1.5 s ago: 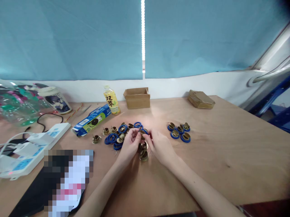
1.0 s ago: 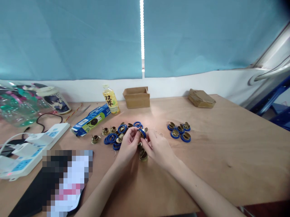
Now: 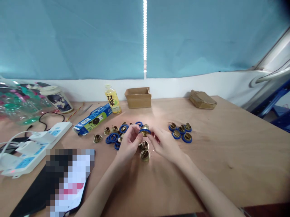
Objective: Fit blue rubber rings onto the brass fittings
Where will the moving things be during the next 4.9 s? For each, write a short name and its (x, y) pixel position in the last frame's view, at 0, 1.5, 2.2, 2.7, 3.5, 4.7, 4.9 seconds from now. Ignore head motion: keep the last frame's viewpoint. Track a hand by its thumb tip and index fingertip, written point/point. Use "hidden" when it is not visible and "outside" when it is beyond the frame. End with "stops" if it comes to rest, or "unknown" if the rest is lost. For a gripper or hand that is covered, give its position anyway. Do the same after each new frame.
brass fitting with blue rubber ring: (145, 131) (144, 132) (145, 134) (147, 134) (150, 136) (146, 136) (146, 136)
left hand: (146, 132)/(140, 132) (147, 137)/(140, 127) (150, 139)/(143, 128) (150, 140)/(144, 129) (154, 143)/(148, 131) (145, 139)/(150, 130) (143, 140)/(150, 130)
right hand: (149, 136)/(147, 137) (159, 137)/(160, 133) (160, 137)/(161, 138) (157, 130)/(162, 136) (153, 133)/(156, 134) (151, 139)/(151, 142) (151, 140)/(151, 143)

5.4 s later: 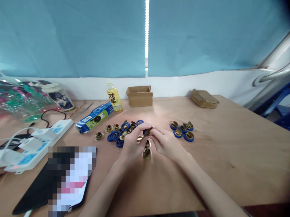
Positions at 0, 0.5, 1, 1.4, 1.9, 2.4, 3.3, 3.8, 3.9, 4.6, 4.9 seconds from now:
brass fitting with blue rubber ring: (147, 132) (147, 132) (147, 132) (150, 133) (151, 134) (146, 133) (161, 125) (168, 126) stops
left hand: (145, 134)/(151, 127) (146, 135)/(151, 127) (144, 135)/(151, 128) (150, 137)/(154, 129) (152, 139)/(153, 128) (151, 136)/(148, 126) (150, 137)/(148, 128) (155, 146)/(154, 144) (156, 150)/(154, 147) (154, 152)/(151, 146) (151, 156)/(152, 146)
right hand: (152, 136)/(148, 139) (152, 136)/(148, 137) (151, 136)/(148, 139) (151, 133)/(158, 134) (151, 132)/(156, 133) (154, 126)/(159, 127) (162, 123)/(163, 128) (169, 123)/(168, 125) (169, 123)/(168, 124) (173, 123)/(170, 123) (177, 120)/(173, 118)

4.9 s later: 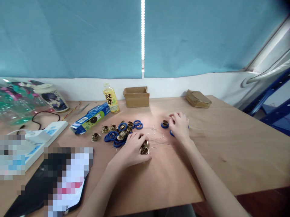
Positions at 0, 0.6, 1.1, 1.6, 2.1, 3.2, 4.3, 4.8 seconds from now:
brass fitting: (144, 150) (144, 148) (145, 140) (141, 132) (141, 131) (144, 131) (145, 133) (145, 134)
left hand: (148, 154)/(149, 145) (150, 159)/(149, 148) (152, 144)/(152, 139) (148, 133)/(142, 125) (146, 132)/(142, 124) (147, 136)/(146, 123) (149, 138)/(149, 127) (148, 138)/(149, 127)
right hand: (173, 119)/(170, 117) (163, 130)/(161, 128) (158, 132)/(157, 130) (154, 129)/(154, 130) (154, 128)/(154, 130) (154, 126)/(155, 128) (148, 131)/(152, 135) (148, 131)/(153, 136)

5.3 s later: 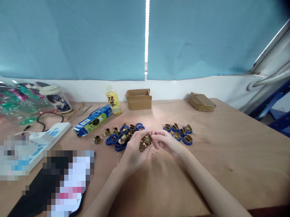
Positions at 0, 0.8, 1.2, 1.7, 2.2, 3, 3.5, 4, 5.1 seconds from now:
brass fitting: (147, 140) (146, 138) (146, 139) (148, 136) (149, 140) (132, 129) (132, 130) (136, 129) (152, 139)
blue rubber ring: (139, 126) (139, 126) (139, 126) (139, 126) (139, 126) (139, 126) (139, 126) (140, 125) (153, 140)
left hand: (150, 143)/(151, 132) (147, 141)/(149, 131) (146, 141)/(151, 131) (149, 141)/(146, 127) (149, 144)/(152, 130) (132, 123)/(131, 124) (132, 123)/(132, 121) (142, 132)/(136, 121) (157, 147)/(150, 130)
right hand: (151, 137)/(154, 140) (147, 136)/(154, 140) (148, 139)/(153, 141) (151, 132)/(153, 134) (149, 136)/(154, 138) (153, 135)/(148, 135) (146, 130)/(142, 127) (142, 126)/(141, 127) (154, 132)/(157, 136)

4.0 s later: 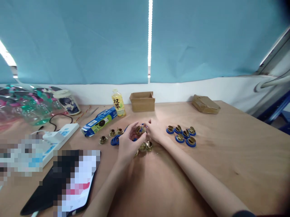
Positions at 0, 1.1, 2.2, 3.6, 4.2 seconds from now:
brass fitting: (140, 130) (155, 140) (156, 139) (153, 142) (153, 143)
blue rubber ring: (144, 127) (156, 140) (157, 139) (154, 142) (154, 143)
left hand: (145, 133)/(139, 123) (160, 148)/(153, 132) (154, 140)/(155, 132) (152, 140)/(157, 138) (151, 142)/(158, 139)
right hand: (145, 128)/(144, 128) (156, 133)/(159, 137) (162, 134)/(157, 133) (158, 139)/(155, 140) (158, 142)/(157, 142)

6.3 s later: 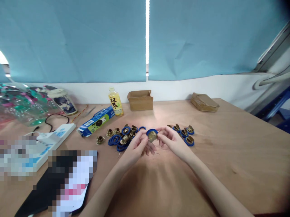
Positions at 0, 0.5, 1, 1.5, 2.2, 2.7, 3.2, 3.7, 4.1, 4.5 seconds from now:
brass fitting: (152, 136) (149, 135) (143, 135) (147, 138) (144, 135) (138, 132) (140, 133) (141, 134) stops
blue rubber ring: (152, 133) (149, 137) (143, 135) (147, 138) (144, 135) (138, 132) (140, 133) (141, 134) stops
left hand: (151, 136)/(154, 136) (155, 139)/(153, 129) (151, 138)/(144, 130) (152, 142)/(149, 132) (150, 139)/(145, 130) (144, 135)/(139, 127) (145, 137)/(141, 128) (146, 137)/(142, 128) stops
right hand: (156, 135)/(155, 133) (155, 138)/(153, 136) (162, 138)/(161, 137) (156, 136)/(157, 138) (160, 132)/(161, 135) (152, 141)/(151, 140) (151, 142)/(153, 141) (153, 143)/(154, 142) stops

